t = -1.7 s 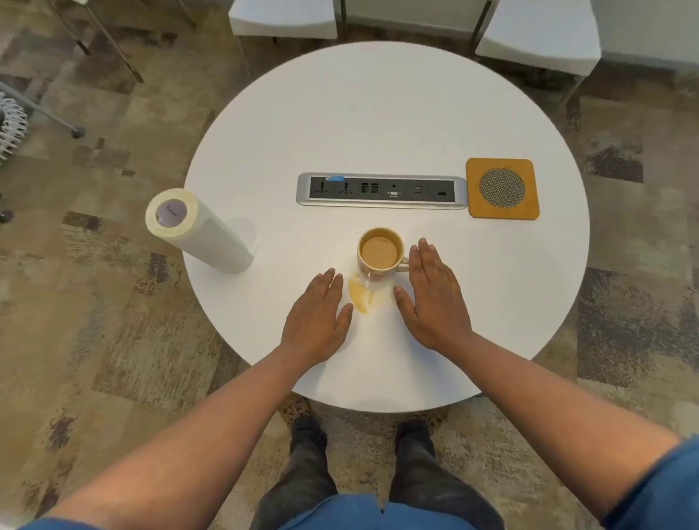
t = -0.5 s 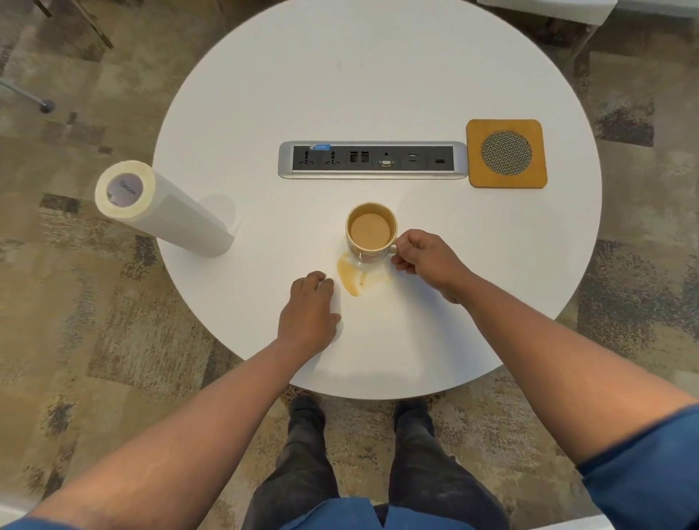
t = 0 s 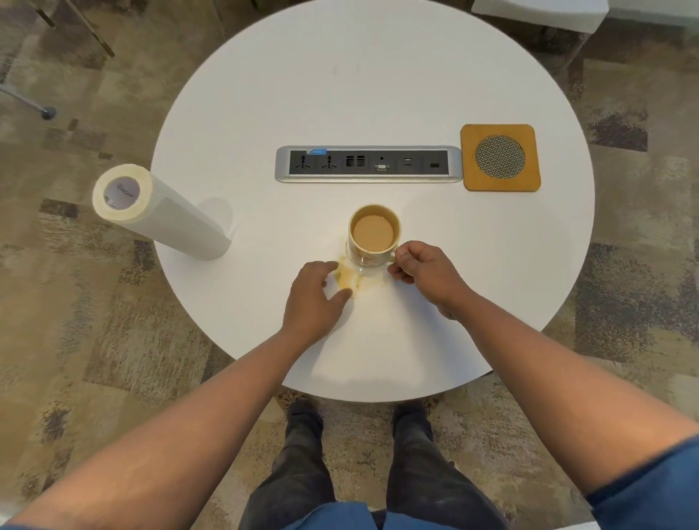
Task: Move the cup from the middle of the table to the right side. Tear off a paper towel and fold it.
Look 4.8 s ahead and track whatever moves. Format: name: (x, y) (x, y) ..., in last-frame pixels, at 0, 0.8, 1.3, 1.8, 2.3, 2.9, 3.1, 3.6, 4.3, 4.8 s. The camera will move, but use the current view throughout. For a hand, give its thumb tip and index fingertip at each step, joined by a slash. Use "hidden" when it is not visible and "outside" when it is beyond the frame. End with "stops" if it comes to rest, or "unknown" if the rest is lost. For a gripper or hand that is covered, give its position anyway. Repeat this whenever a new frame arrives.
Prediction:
mug with red hearts: (374, 235) (438, 232) (523, 243) (543, 249) (538, 245) stops
paper towel roll: (161, 212) (161, 212) (161, 212) (161, 212) (161, 212) (161, 212) (161, 212) (161, 212) (187, 220) (187, 227)
left hand: (347, 288)/(334, 262) (390, 260)/(409, 231) (465, 263)/(491, 233) (488, 264)/(511, 238) (485, 262)/(507, 235) (460, 275)/(475, 257) (428, 270)/(433, 262) (264, 230)/(270, 230) (109, 183)/(136, 151) (115, 201)/(129, 183)
right hand: (400, 251)/(395, 264) (454, 261)/(442, 271) (526, 273)/(515, 278) (543, 276)/(533, 282) (539, 272)/(529, 277) (534, 287)/(539, 298) (484, 277)/(482, 288) (301, 249)/(296, 249) (170, 237)/(174, 214) (210, 236)/(198, 236)

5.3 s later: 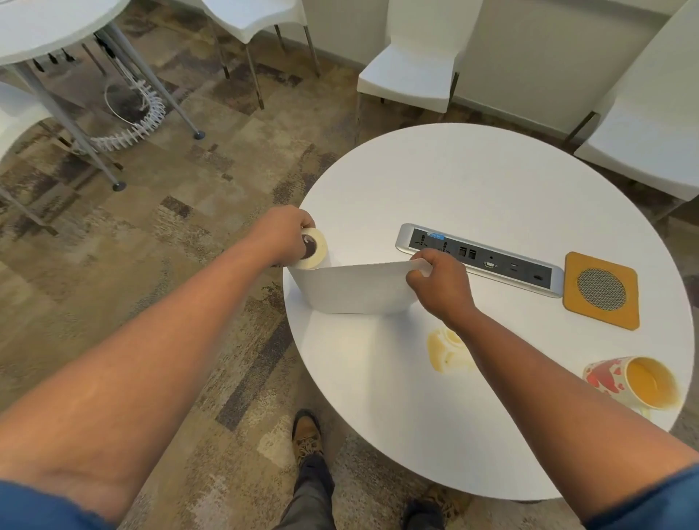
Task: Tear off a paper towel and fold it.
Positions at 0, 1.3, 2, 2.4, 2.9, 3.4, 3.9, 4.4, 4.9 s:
paper towel roll: (312, 268) (318, 269) (323, 281) (312, 293) (309, 276) (313, 273) (330, 257) (330, 266) (332, 267)
paper towel sheet: (366, 287) (389, 292) (405, 291) (399, 295) (405, 296) (421, 301) (434, 297) (436, 307) (455, 314)
left hand: (301, 239)/(312, 230) (313, 248)/(333, 236) (332, 268)/(312, 218) (327, 240)/(329, 236) (313, 214)/(329, 219) (330, 228)/(317, 215) (347, 260)/(325, 226) (357, 275)/(317, 222) (441, 290)/(387, 241)
right hand: (415, 274)/(408, 270) (440, 260)/(433, 259) (450, 256)/(442, 250) (446, 257)/(435, 257) (452, 267)/(442, 265) (476, 269)/(466, 268) (493, 266)/(482, 267) (496, 275)/(485, 273) (518, 283)/(507, 278)

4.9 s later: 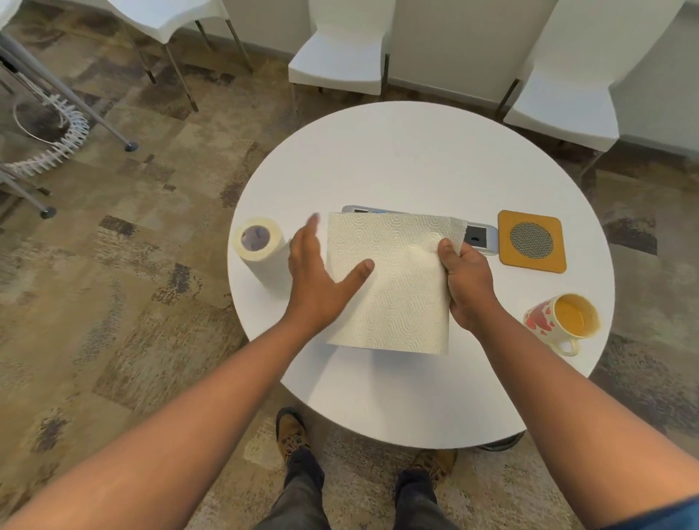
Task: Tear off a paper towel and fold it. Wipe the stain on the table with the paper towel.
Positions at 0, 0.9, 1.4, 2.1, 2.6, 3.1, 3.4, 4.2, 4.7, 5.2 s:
paper towel sheet: (391, 282) (410, 269) (439, 280) (413, 286) (407, 277) (407, 279) (406, 279) (418, 307) (426, 322) (417, 320)
left hand: (369, 260)/(313, 221) (401, 246)/(400, 246) (401, 262)/(388, 269) (393, 264)/(400, 256) (390, 259)/(413, 260) (388, 251)/(411, 253) (399, 263)/(407, 264) (404, 276)/(409, 280) (416, 316)/(422, 318) (379, 298)/(377, 307)
right hand: (443, 243)/(432, 240) (412, 326)/(434, 259) (463, 291)/(464, 271) (448, 295)/(442, 258) (413, 330)/(406, 283) (411, 335)/(402, 288) (398, 346)/(400, 289) (441, 295)/(428, 307) (429, 315)/(432, 335) (447, 324)/(451, 342)

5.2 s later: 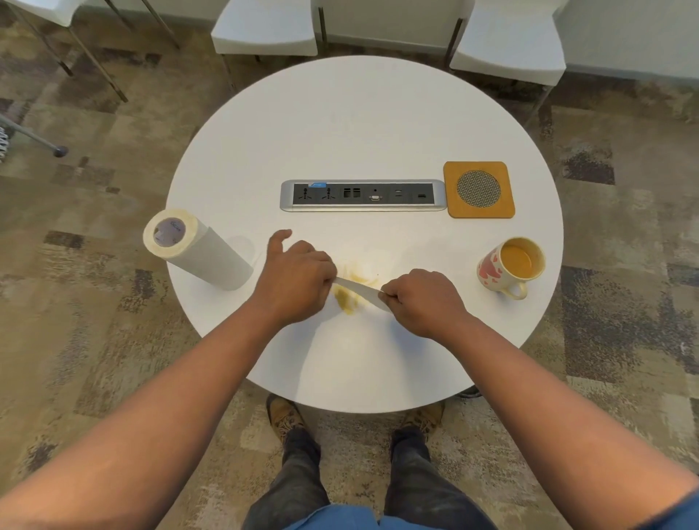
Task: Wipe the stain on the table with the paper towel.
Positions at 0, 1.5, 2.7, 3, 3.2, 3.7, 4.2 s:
paper towel sheet: (360, 291) (386, 243) (366, 251) (367, 266) (366, 278) (367, 281) (363, 286)
left hand: (319, 275)/(318, 284) (381, 290)/(393, 289) (333, 269)/(349, 253) (333, 285)/(349, 268) (332, 296)/(348, 279) (357, 295)/(357, 268) (353, 303)/(353, 275)
right hand: (390, 289)/(397, 306) (383, 265)/(375, 262) (366, 270)/(354, 251) (367, 288)/(353, 267) (367, 299)/(354, 277) (371, 293)/(382, 266) (366, 300)/(377, 271)

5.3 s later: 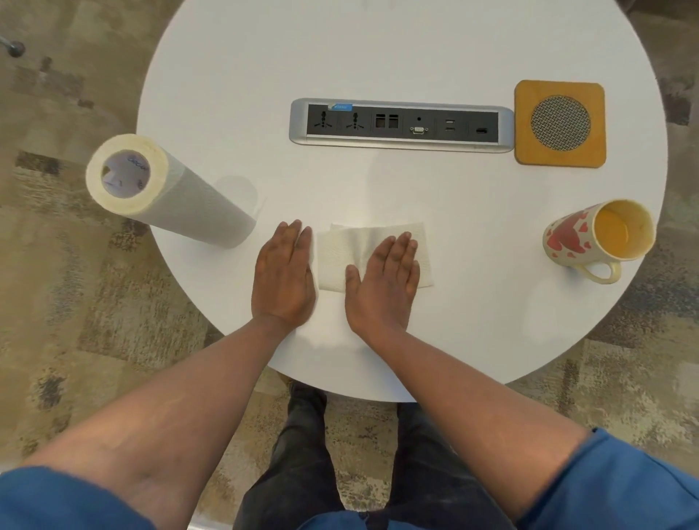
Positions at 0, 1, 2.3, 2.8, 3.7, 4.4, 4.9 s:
paper towel sheet: (371, 257) (449, 157) (414, 292) (449, 238) (441, 237) (345, 235) (380, 232)
right hand: (355, 264)/(396, 238) (474, 175)/(454, 154) (439, 300)/(411, 284) (452, 276)/(442, 240) (464, 264)/(444, 234) (370, 250)/(355, 243) unknown

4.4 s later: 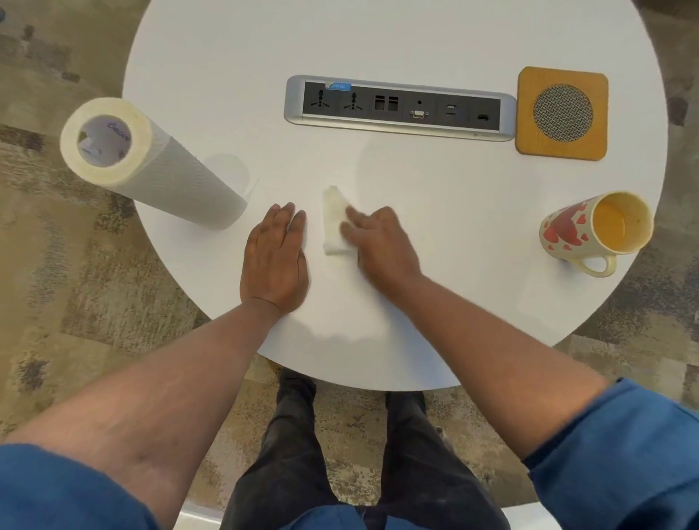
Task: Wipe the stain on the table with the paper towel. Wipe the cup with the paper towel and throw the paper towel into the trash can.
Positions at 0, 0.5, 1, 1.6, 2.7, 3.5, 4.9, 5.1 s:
mug with red hearts: (595, 229) (595, 229) (595, 229) (595, 229) (595, 229) (597, 224) (560, 183) (559, 182)
paper towel sheet: (339, 221) (374, 218) (413, 215) (334, 291) (601, 291) (674, 307) (585, 233) (600, 223)
left hand: (292, 250)/(295, 216) (292, 250)/(294, 216) (293, 249)/(294, 216) (293, 251)/(295, 216) (544, 259)/(549, 256) (616, 259)/(618, 285) (562, 222)/(572, 258) (560, 222)/(566, 258)

